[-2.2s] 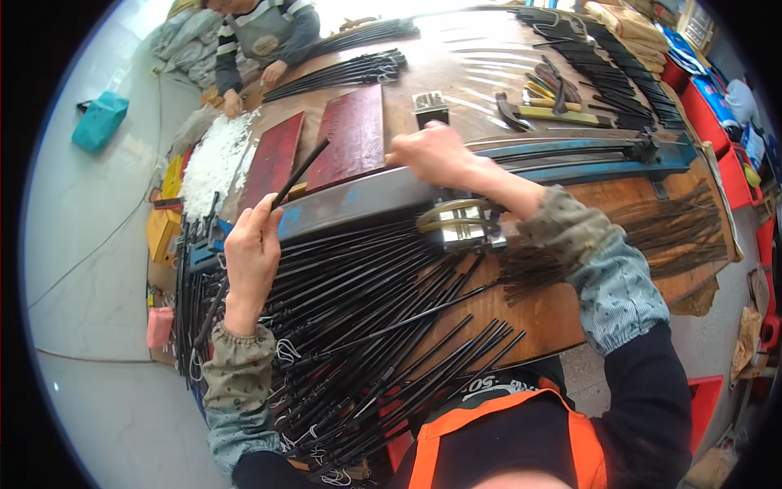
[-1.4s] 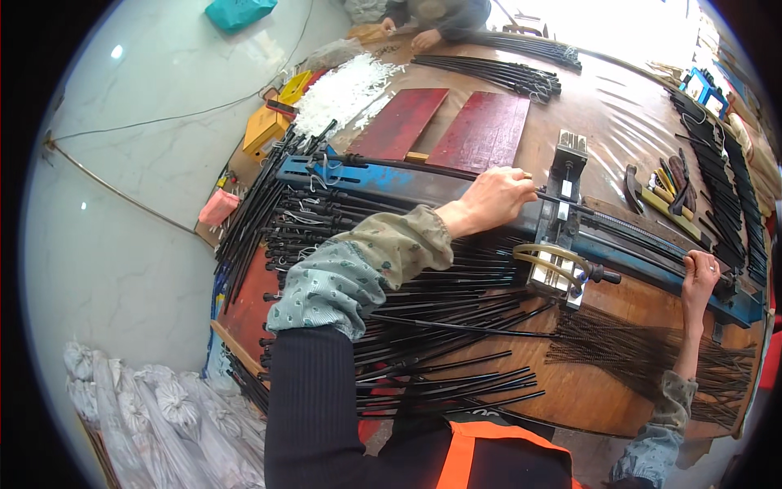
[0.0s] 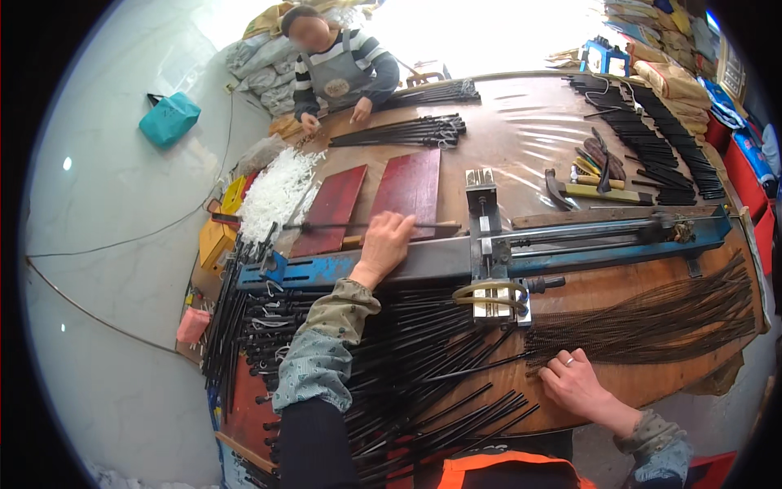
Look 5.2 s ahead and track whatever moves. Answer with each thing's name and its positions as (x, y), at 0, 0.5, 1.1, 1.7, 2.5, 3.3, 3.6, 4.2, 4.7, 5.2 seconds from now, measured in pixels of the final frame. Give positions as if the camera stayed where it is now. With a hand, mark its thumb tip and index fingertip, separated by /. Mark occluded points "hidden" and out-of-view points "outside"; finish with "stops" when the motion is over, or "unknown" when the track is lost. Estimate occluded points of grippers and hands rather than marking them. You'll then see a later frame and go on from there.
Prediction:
black umbrella shaft: (367, 225) (411, 184) hidden hidden hidden hidden hidden hidden hidden hidden
black umbrella shaft: (397, 384) (428, 363) (407, 349) (435, 300) (467, 233) (398, 242) (398, 248) (295, 238) (294, 259) (397, 227)
long thin coil spring: hidden (626, 338) (652, 347) (666, 327) (671, 264) (613, 291) (589, 252) (490, 111) (436, 147) (592, 220)
left hand: (414, 228)/(411, 223) (485, 356)/(497, 343) (497, 355)/(517, 341) (541, 323)/(556, 313) (572, 258)/(592, 244) (507, 267)/(537, 250) (477, 259)/(506, 238) (327, 230)/(323, 216) (327, 242)/(324, 231) (469, 227)/(459, 223)
right hand: (549, 382)/(548, 373) (544, 335)/(543, 317) (549, 351)/(554, 338) (576, 337)/(586, 309) (660, 264)/(671, 245) (576, 278)/(579, 256) (571, 265)/(585, 233) (476, 212)/(476, 212) (487, 215)/(490, 214) (644, 216)/(647, 217)

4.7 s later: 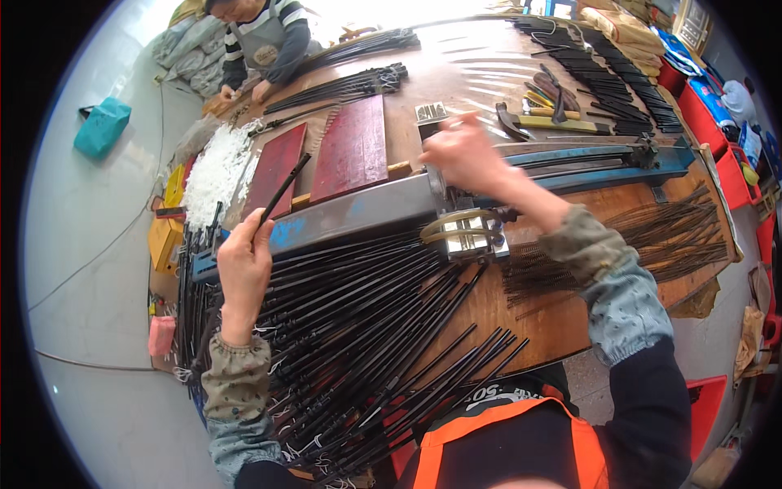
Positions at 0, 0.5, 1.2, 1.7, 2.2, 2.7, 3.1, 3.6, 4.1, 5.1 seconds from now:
black umbrella shaft: (238, 251) (333, 193) (316, 209) (338, 202) (315, 188) hidden hidden hidden hidden hidden
black umbrella shaft: hidden hidden hidden hidden (409, 359) (409, 359) (386, 393) (392, 382) (495, 221) (451, 182)
long thin coil spring: (367, 98) (544, 154) hidden hidden hidden hidden hidden hidden hidden hidden
long thin coil spring: hidden hidden hidden hidden hidden hidden (593, 257) (610, 243) (607, 204) (599, 195)
left hand: (265, 223)/(259, 212) (415, 176)/(403, 174) (414, 180)/(406, 177) (412, 181)/(400, 185) (406, 164)/(399, 161) (374, 246)/(376, 247) (452, 314)/(450, 309) (474, 309)/(474, 295) (493, 221)/(510, 204) (475, 196)/(510, 175)
right hand: (432, 161)/(435, 159) (599, 147)/(603, 147) (589, 164)/(583, 149) (522, 224)/(519, 207) (532, 319)/(527, 302) (514, 294)/(504, 286) (516, 248)/(512, 252) (532, 242)/(525, 247) (590, 215)/(599, 186) (580, 198)/(578, 175)

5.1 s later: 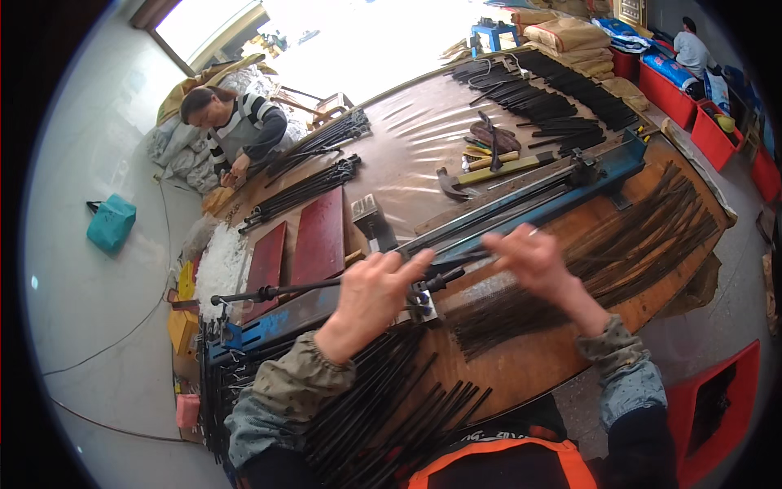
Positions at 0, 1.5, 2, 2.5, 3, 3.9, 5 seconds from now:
black umbrella shaft: (348, 280) (256, 325) (295, 303) (309, 291) (317, 290) hidden hidden
black umbrella shaft: hidden hidden hidden hidden hidden (385, 439) (393, 273)
long thin coil spring: (525, 238) (430, 221) (481, 212) hidden hidden hidden hidden
long thin coil spring: hidden hidden hidden hidden hidden (540, 298) (553, 242)
left hand: (401, 275)/(425, 250) (294, 299)/(293, 284) (368, 266)/(360, 268) (365, 262)/(357, 265) (366, 260)/(359, 263) (435, 381)/(429, 380) (429, 271)/(436, 259)
right hand: (509, 246)/(494, 228) (499, 192)/(499, 191) (533, 182)/(537, 178) (497, 265)/(490, 249) (467, 275)/(463, 265) (466, 323)/(475, 323) (539, 247)/(543, 216)

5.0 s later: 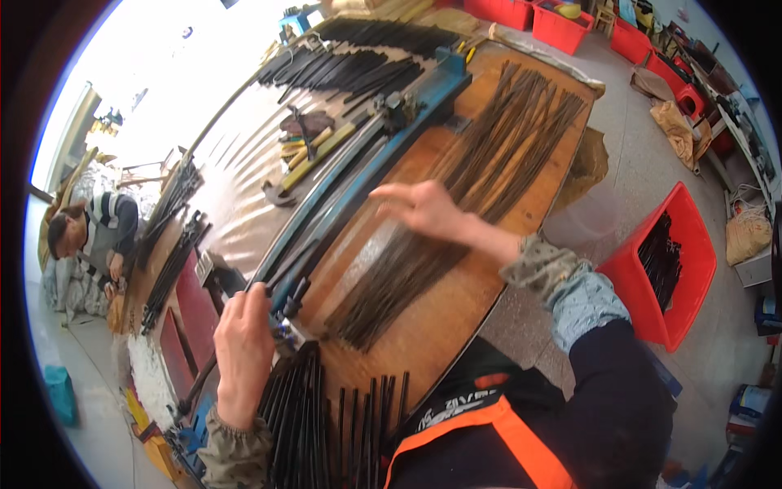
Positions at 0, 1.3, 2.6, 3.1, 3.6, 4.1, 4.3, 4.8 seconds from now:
black umbrella shaft: (238, 324) (167, 363) (199, 392) (209, 372) (206, 364) (210, 362) (187, 371) hidden
long thin coil spring: (385, 202) (290, 221) (293, 224) (317, 198) hidden hidden hidden hidden
left hand: (269, 302)/(268, 288) (182, 339)/(178, 325) (209, 368)/(205, 359) (236, 317)/(234, 321) (231, 315)/(229, 323) (231, 310)/(229, 313) (213, 322)/(210, 325) (316, 381)/(313, 387)
right hand: (372, 215)/(362, 182) (345, 219)/(333, 208) (326, 169)/(325, 168) (354, 145)/(356, 142) (347, 262)/(329, 250) (314, 276)/(309, 267) (372, 326)/(360, 318) (380, 325)/(361, 327)

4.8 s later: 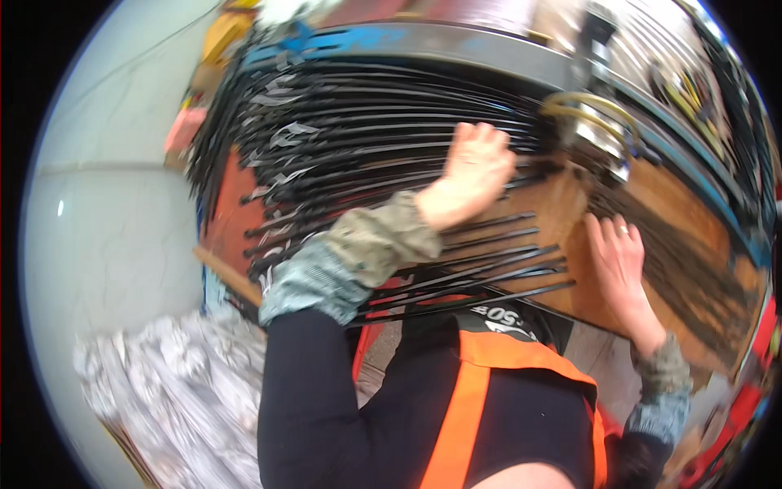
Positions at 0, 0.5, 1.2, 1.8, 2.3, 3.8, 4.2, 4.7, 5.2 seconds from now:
black umbrella shaft: hidden (453, 200) (506, 206) (639, 95) (657, 118) (324, 27) (411, 20) (462, 25) (483, 23)
long thin coil spring: hidden (677, 277) (678, 297) (712, 228) (724, 241) outside (654, 108) (672, 137) hidden
left hand: (503, 173)/(494, 171) (534, 201)/(523, 196) (557, 223)/(560, 214) (638, 126)/(663, 127) (665, 148)/(679, 150) (376, 1)/outside (502, 30)/(503, 24) (567, 64)/(546, 58) (558, 56)/(542, 52)
right hand: (598, 239)/(594, 219) (613, 241)/(605, 206) (600, 241)/(605, 220) (696, 224)/(718, 212) (711, 220)/(732, 215) (566, 54)/(567, 56) (724, 170)/(724, 165) (729, 186)/(731, 186) (676, 203)/(685, 182)

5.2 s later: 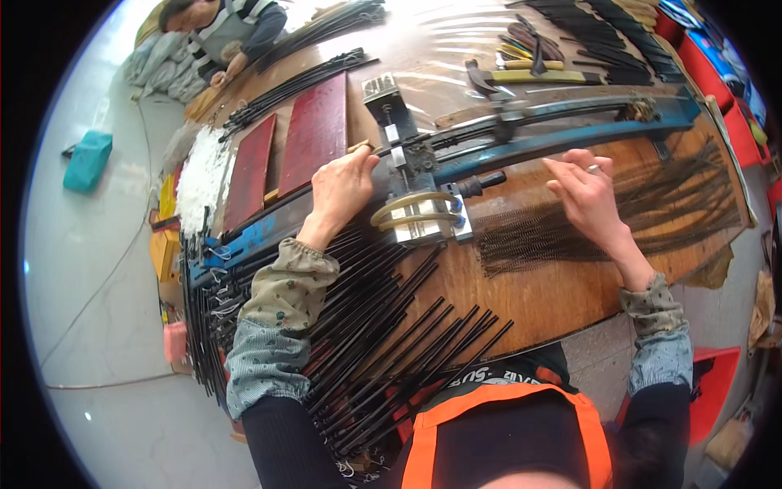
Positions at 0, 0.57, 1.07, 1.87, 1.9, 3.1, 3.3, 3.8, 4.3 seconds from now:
black umbrella shaft: (303, 189) (308, 190) (280, 167) hidden hidden hidden hidden hidden hidden
black umbrella shaft: hidden hidden hidden (402, 330) (402, 332) (395, 168) (362, 177) (231, 196) (224, 259)
long thin coil spring: hidden hidden hidden hidden hidden (624, 194) (594, 154) (454, 0) (299, 59)
left hand: (374, 159)/(363, 165) (372, 155)/(361, 158) (363, 231)/(359, 233) (474, 285)/(469, 272) (467, 289)/(464, 273) (440, 164)/(484, 137) (403, 170)/(452, 136) (249, 166)/(243, 153) (237, 229)/(233, 218)
right hand: (556, 181)/(549, 157) (495, 186)/(492, 168) (507, 270)/(503, 264) (526, 233)/(524, 238) (521, 240)/(515, 239) (564, 178)/(565, 149) (556, 169)/(559, 135) (459, 123)/(455, 121) (358, 164)/(362, 157)

